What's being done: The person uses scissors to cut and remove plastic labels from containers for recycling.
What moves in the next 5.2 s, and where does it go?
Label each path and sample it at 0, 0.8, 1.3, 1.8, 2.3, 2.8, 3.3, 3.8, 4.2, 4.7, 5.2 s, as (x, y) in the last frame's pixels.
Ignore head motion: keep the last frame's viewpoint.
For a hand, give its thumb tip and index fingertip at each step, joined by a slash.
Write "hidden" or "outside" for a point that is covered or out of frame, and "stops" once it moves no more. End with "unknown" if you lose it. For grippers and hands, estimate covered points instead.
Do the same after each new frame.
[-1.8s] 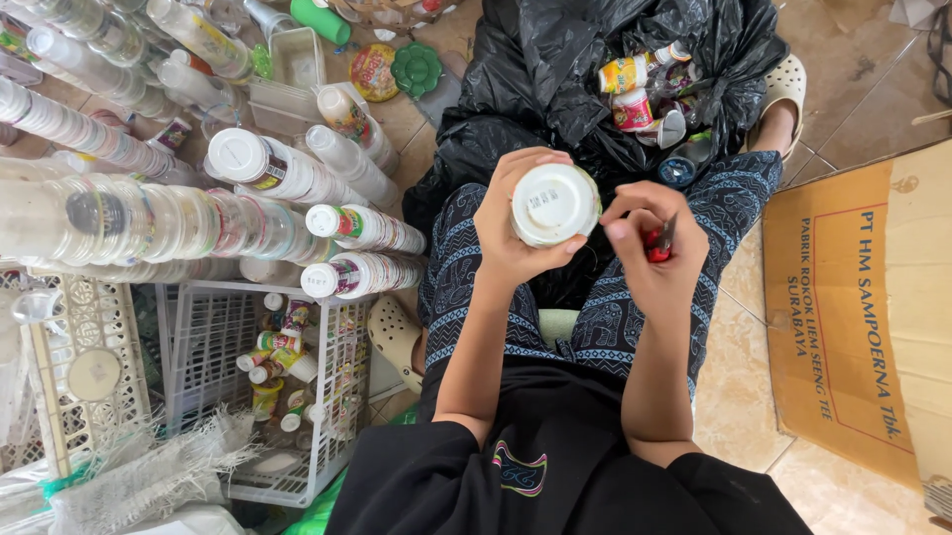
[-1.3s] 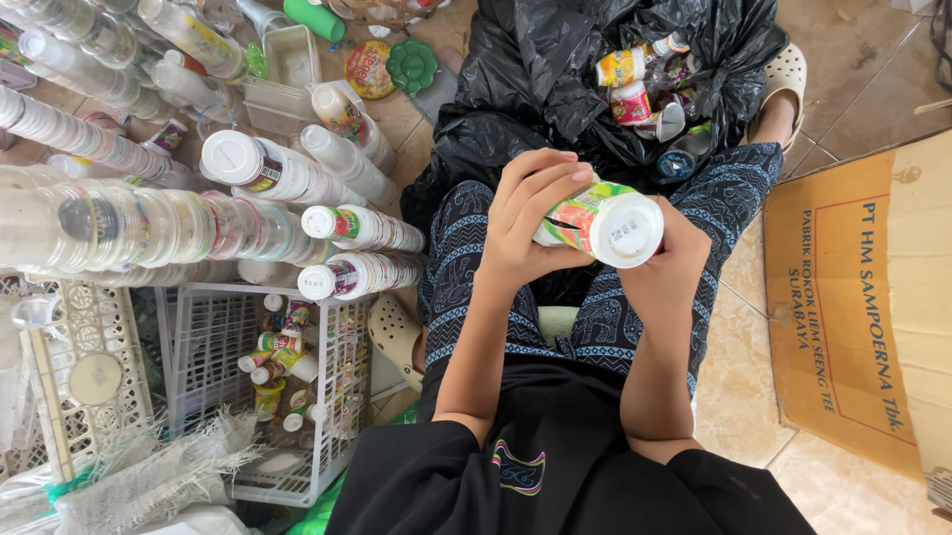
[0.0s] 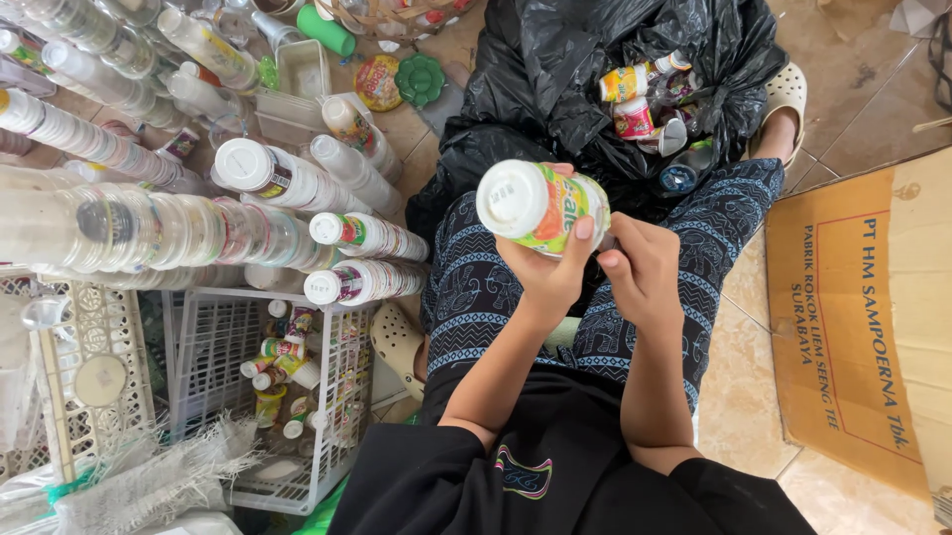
white plastic cup with green and orange label: (544, 207) (533, 203) (526, 208) (511, 205) (523, 226) (522, 239) (548, 243) (522, 236) (536, 230) (497, 208) (492, 182)
red-handled cutter: hidden hidden hidden hidden hidden hidden hidden hidden (624, 261) (638, 265) (588, 225)
left hand: (591, 215)/(529, 172) (583, 204)/(503, 180) (569, 207)/(495, 175) (552, 205)/(480, 176) (570, 230)/(524, 192) (567, 260)/(518, 201) (596, 257)/(537, 204) (567, 253)/(516, 198) (592, 259)/(537, 187) (508, 247)/(517, 167) (485, 214)/(503, 138)
right hand: (607, 252)/(599, 255) (589, 252)/(595, 256) (593, 227)/(599, 241) (570, 237)/(581, 257) (573, 245)/(588, 265) (590, 269)/(580, 265) (613, 240)/(605, 252) (588, 260)/(589, 274) (580, 247)/(593, 250) (625, 246)/(623, 265) (574, 183)/(579, 169)

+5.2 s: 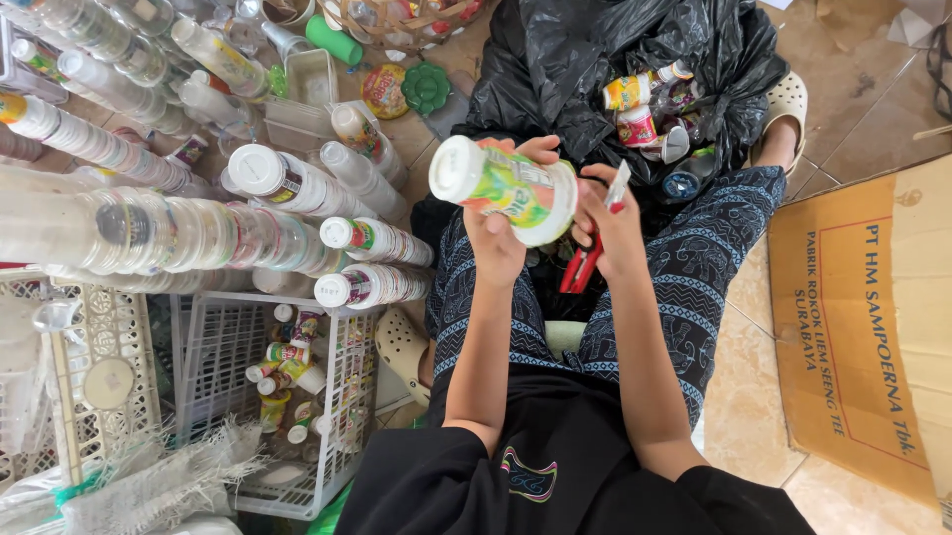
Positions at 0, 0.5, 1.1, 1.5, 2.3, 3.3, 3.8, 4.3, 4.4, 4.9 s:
white plastic cup with green and orange label: (504, 187) (505, 168) (489, 157) (557, 174) (623, 182) (556, 198) (565, 198) (550, 214) (541, 204) (524, 215)
red-handled cutter: (597, 230) (569, 238) (620, 217) (638, 253) (669, 283) (653, 275) (636, 260) (648, 248) (628, 266) (607, 263)
left hand: (498, 220)/(515, 144) (508, 184)/(515, 128) (520, 166)/(488, 122) (625, 174)/(552, 120) (669, 196)/(614, 156) (595, 187)/(554, 166) (583, 186)/(569, 170) (556, 196)/(560, 185) (544, 193)/(549, 182) (530, 203)/(529, 190)
right hand: (584, 189)/(588, 174) (591, 206)/(567, 211) (652, 185)/(624, 159) (625, 263)/(647, 216) (649, 266)/(634, 237) (634, 277)/(629, 240) (623, 262)/(620, 238) (627, 245)/(628, 226) (603, 271)/(612, 246) (590, 263)/(592, 237)

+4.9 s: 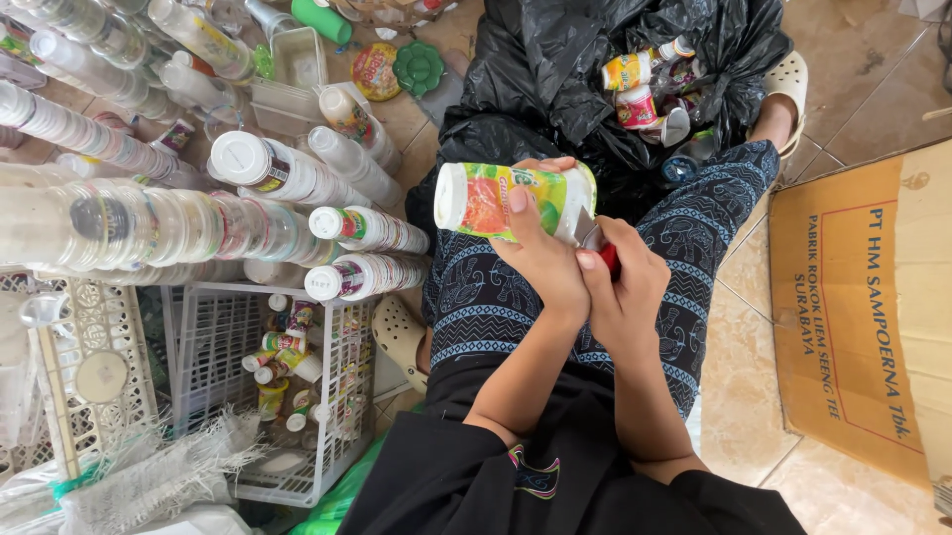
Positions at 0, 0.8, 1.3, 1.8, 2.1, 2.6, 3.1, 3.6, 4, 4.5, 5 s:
white plastic cup with green and orange label: (516, 201) (508, 202) (529, 181) (496, 205) (520, 212) (522, 217) (535, 234) (534, 236) (549, 222) (543, 221) (524, 174)
red-handled cutter: (601, 250) (594, 258) (600, 244) (600, 253) (608, 238) (609, 254) (616, 260) (618, 275) (628, 251) (651, 242) (635, 248)
left hand: (522, 189)/(522, 175) (514, 195)/(520, 172) (532, 169)/(535, 156) (547, 184)/(493, 165) (569, 187)/(526, 178) (568, 191)/(517, 185) (591, 202)/(533, 203) (593, 200)/(536, 200) (608, 188)/(553, 195) (604, 205)/(549, 190) (567, 179)/(509, 129)
right hand: (583, 250)/(586, 224) (574, 262)/(575, 240) (586, 245)/(582, 225) (584, 258)/(583, 237) (590, 237)/(588, 219) (597, 252)/(586, 235) (622, 269)/(629, 223) (625, 269)/(610, 224) (637, 254)/(620, 215) (613, 266)/(652, 177) (626, 239)/(601, 186)

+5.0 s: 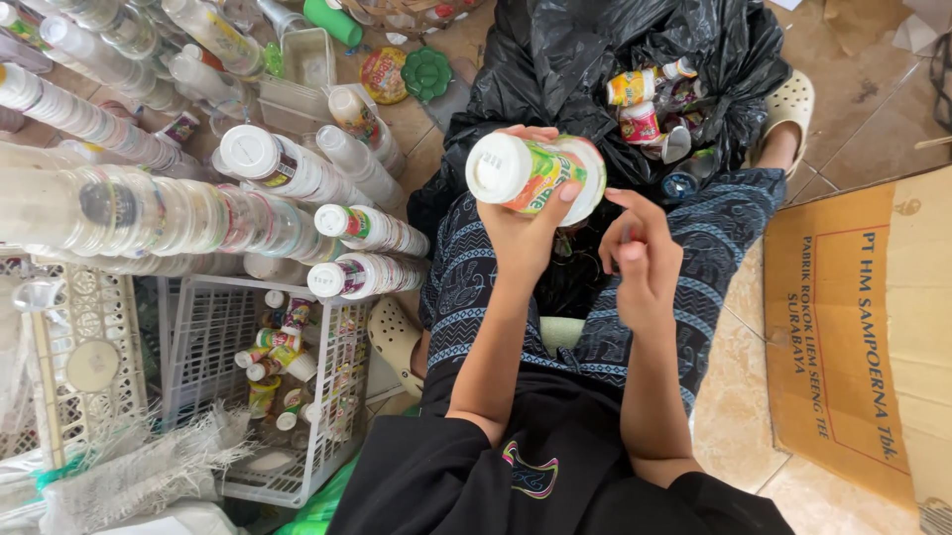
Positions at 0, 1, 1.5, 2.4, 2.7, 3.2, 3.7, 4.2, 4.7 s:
white plastic cup with green and orange label: (537, 177) (536, 248) (539, 237) (557, 210) (557, 212) (566, 201) (551, 198) (583, 212) (589, 210)
red-handled cutter: (644, 253) (613, 263) (614, 258) (635, 257) (644, 252) (640, 245) (627, 250) (647, 255) (669, 262)
left hand: (579, 182)/(524, 131) (589, 244)/(495, 230) (583, 253)/(500, 215) (600, 190)/(540, 164) (602, 194)/(539, 167) (609, 187)/(554, 164) (590, 181)/(536, 161) (633, 198)/(580, 171) (642, 213)/(570, 160)
right hand: (636, 243)/(611, 192) (611, 269)/(620, 214) (613, 263)/(605, 222) (612, 253)/(622, 257) (622, 248)/(630, 254) (621, 240)/(616, 251) (610, 243)/(607, 264) (656, 233)/(639, 256) (685, 247)/(645, 233)

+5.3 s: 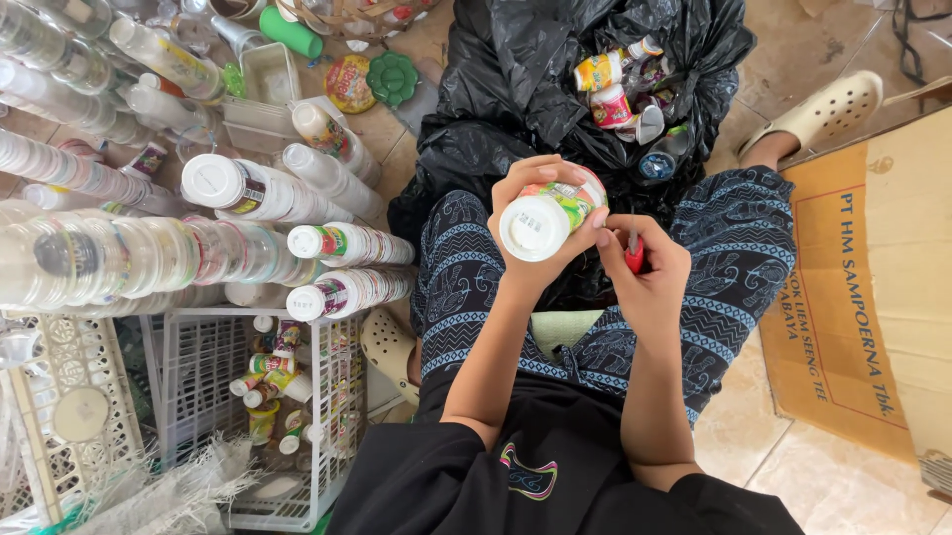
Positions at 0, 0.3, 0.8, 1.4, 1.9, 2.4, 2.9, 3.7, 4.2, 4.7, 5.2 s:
white plastic cup with green and orange label: (552, 213) (552, 207) (557, 208) (539, 206) (545, 208) (525, 220) (537, 235) (502, 212) (507, 213) (533, 216) (531, 218)
red-handled cutter: (634, 250) (636, 247) (639, 249) (646, 226) (644, 247) (610, 275) (616, 275) (586, 261) (589, 260) (618, 248) (612, 258)
left hand: (609, 213)/(556, 185) (609, 208)/(558, 177) (612, 207)/(562, 176) (598, 228)/(527, 148) (606, 228)/(545, 160) (580, 215)/(507, 172) (601, 233)/(534, 204) (541, 206)/(483, 176) (542, 212)/(493, 175) (567, 216)/(523, 177) (566, 219)/(518, 181)
right hand: (604, 231)/(604, 229) (596, 233)/(599, 231) (600, 231)/(605, 229) (606, 207)/(606, 203) (594, 229)/(598, 227) (590, 284)/(593, 265) (587, 275)/(597, 272) (562, 255)/(567, 255) (564, 257)/(574, 258) (599, 250)/(599, 247) (592, 261)/(595, 259)

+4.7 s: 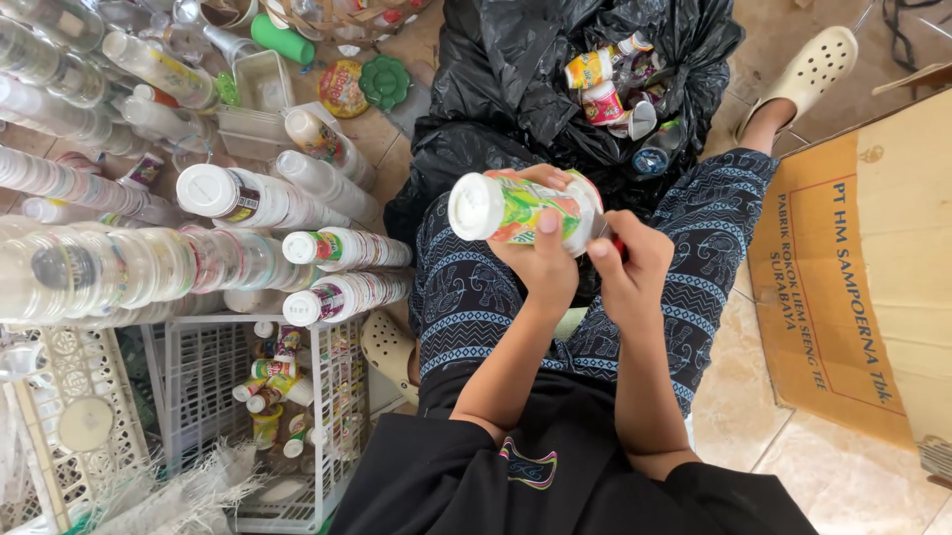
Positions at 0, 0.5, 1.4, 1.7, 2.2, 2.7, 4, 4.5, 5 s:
white plastic cup with green and orange label: (525, 210) (523, 212) (523, 211) (519, 212) (536, 204) (534, 189) (521, 183) (535, 182) (548, 179)
red-handled cutter: (611, 239) (606, 250) hidden hidden (640, 247) (628, 245) (597, 245) (620, 252) (647, 237)
left hand: (559, 208)/(515, 172) (558, 211)/(509, 176) (568, 209)/(507, 175) (561, 215)/(503, 177) (591, 210)/(521, 171) (576, 199)/(519, 159) (503, 171)/(525, 133) (533, 206)/(510, 130) (526, 176)/(504, 129)
right hand: (593, 242)/(593, 240) (586, 253)/(590, 252) (585, 226)/(582, 252) (589, 231)/(582, 256) (591, 225)/(600, 214) (586, 218)/(588, 216) (593, 257)/(598, 186) (607, 260)/(603, 218) (597, 227)/(615, 198)

